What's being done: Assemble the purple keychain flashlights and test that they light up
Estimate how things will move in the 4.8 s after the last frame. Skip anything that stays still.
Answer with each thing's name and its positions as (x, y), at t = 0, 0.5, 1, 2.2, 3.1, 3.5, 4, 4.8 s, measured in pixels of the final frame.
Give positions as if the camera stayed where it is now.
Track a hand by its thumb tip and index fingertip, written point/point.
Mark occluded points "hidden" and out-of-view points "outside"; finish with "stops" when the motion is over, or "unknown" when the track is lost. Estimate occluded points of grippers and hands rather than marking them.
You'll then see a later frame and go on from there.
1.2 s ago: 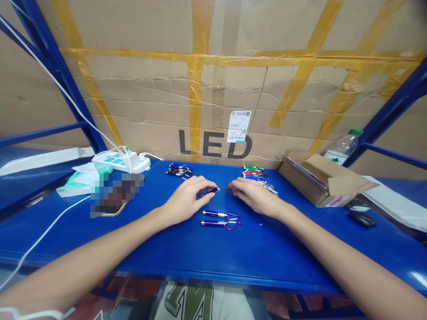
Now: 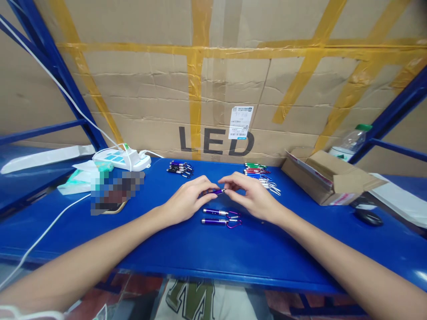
right hand: (227, 191)/(219, 185) (226, 191)/(219, 184) (226, 191)/(218, 181) (225, 192)/(222, 187) (227, 194)/(227, 195) (227, 192)/(228, 192) (226, 193)/(225, 195) (220, 195)/(230, 185)

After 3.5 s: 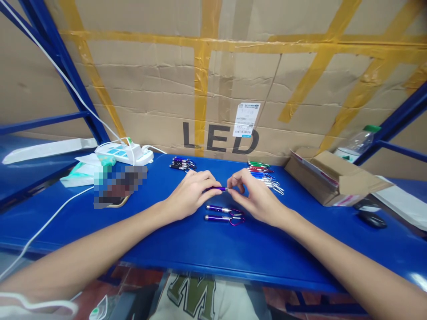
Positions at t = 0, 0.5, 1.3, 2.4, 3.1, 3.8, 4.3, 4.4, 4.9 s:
purple keychain flashlight: (220, 188) (218, 188) (221, 190) (216, 188) (214, 184) (212, 180) stops
left hand: (221, 190)/(222, 188) (220, 190)/(221, 189) (219, 192)/(222, 189) (222, 191)/(222, 189) (219, 186)/(221, 184) (216, 182)/(219, 181) stops
right hand: (231, 189)/(233, 189) (231, 190)/(229, 192) (225, 191)/(235, 182) (228, 187)/(225, 178) (240, 181)/(238, 179) (238, 183)/(239, 186) (238, 185)/(237, 190) (237, 185)/(237, 189) (234, 184)/(237, 190)

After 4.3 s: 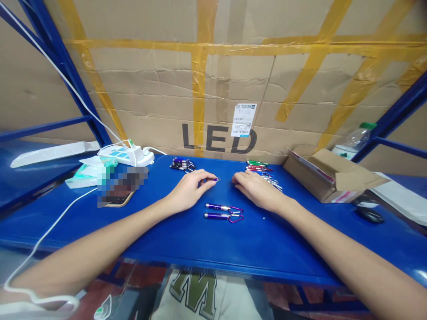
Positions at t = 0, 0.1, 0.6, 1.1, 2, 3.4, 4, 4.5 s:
purple keychain flashlight: (211, 180) (211, 180) (212, 179) (211, 178) (213, 182) (216, 191) (216, 191) (216, 188)
flashlight end cap with carabiner: (233, 183) (233, 183) (233, 186) (232, 184) (230, 183) (224, 188) (224, 190) (224, 186)
left hand: (215, 181)/(219, 180) (215, 181)/(219, 181) (216, 181)/(218, 180) (216, 180)/(218, 180) (217, 184)/(219, 183) (221, 194)/(221, 193) (223, 196)/(222, 195) (221, 192)/(223, 191)
right hand: (237, 184)/(236, 188) (236, 183)/(236, 187) (233, 183)/(236, 189) (233, 184)/(238, 188) (233, 185)/(236, 188) (227, 191)/(222, 187) stops

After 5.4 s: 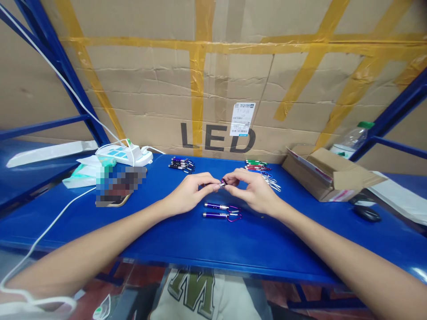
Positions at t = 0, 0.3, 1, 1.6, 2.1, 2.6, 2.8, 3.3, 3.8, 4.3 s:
purple keychain flashlight: (216, 184) (217, 182) (214, 184) (219, 196) (221, 199) (219, 196) (222, 195) (223, 198) (223, 188) (232, 179)
purple keychain flashlight: (217, 206) (217, 206) (217, 206) (217, 206) (217, 206) (219, 200) (222, 199) (223, 201) (222, 193) (222, 193)
purple keychain flashlight: (216, 215) (216, 215) (216, 215) (216, 215) (222, 216) (219, 203) (222, 202) (222, 204) (222, 196) (222, 196)
flashlight end cap with carabiner: (223, 182) (224, 182) (225, 183) (233, 197) (235, 199) hidden hidden hidden hidden hidden
left hand: (220, 185)/(223, 189) (219, 184)/(220, 183) (216, 187)/(217, 184) (217, 197)/(220, 194) (220, 221)/(224, 198) (220, 208)/(218, 196) (216, 206)/(217, 195) (217, 193)/(217, 184) (206, 162)/(211, 169) (205, 157)/(210, 167)
right hand: (225, 187)/(224, 186) (225, 187)/(225, 187) (229, 183)/(224, 183) (239, 195)/(248, 200) (237, 191)/(239, 195) (225, 206)/(226, 199) (231, 204)/(231, 199) (223, 206)/(224, 202) (224, 191)/(224, 192) (228, 182)/(225, 181)

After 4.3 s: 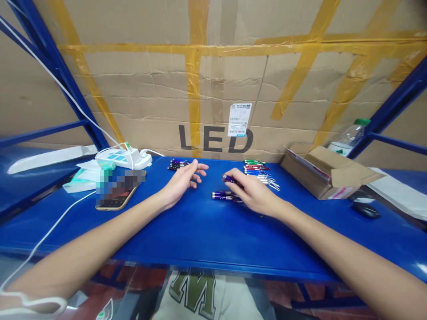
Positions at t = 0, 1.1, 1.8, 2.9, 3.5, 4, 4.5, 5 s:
purple keychain flashlight: (230, 180) (224, 189) (223, 186) (226, 204) (227, 211) stops
purple keychain flashlight: (222, 194) (222, 194) (222, 194) (222, 194) (219, 193) (221, 192) (227, 184) (226, 183)
left hand: (202, 159)/(208, 168) (190, 152)/(210, 162) stops
right hand: (226, 183)/(223, 182) (225, 194)/(226, 198) (225, 192)/(220, 193) (224, 209)/(230, 209) (224, 200)/(221, 199) (223, 194)/(223, 195) (225, 190)/(220, 187) (227, 188)/(222, 188)

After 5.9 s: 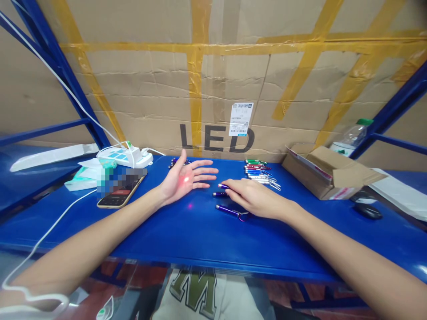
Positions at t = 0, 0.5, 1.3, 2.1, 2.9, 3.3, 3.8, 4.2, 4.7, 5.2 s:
purple keychain flashlight: (224, 186) (226, 185) (227, 189) (226, 205) (231, 205) stops
purple keychain flashlight: (222, 195) (222, 195) (222, 195) (222, 195) (225, 189) (230, 181) (228, 185) (228, 185) (228, 183) (228, 190)
right hand: (226, 192)/(222, 193) (227, 192)/(223, 192) (229, 193)/(231, 199) (229, 200)/(230, 203) (227, 191)/(227, 191) (230, 184)/(227, 184) (229, 190)/(225, 189) (229, 189)/(226, 189) (229, 187)/(226, 187) (228, 193)/(226, 196)

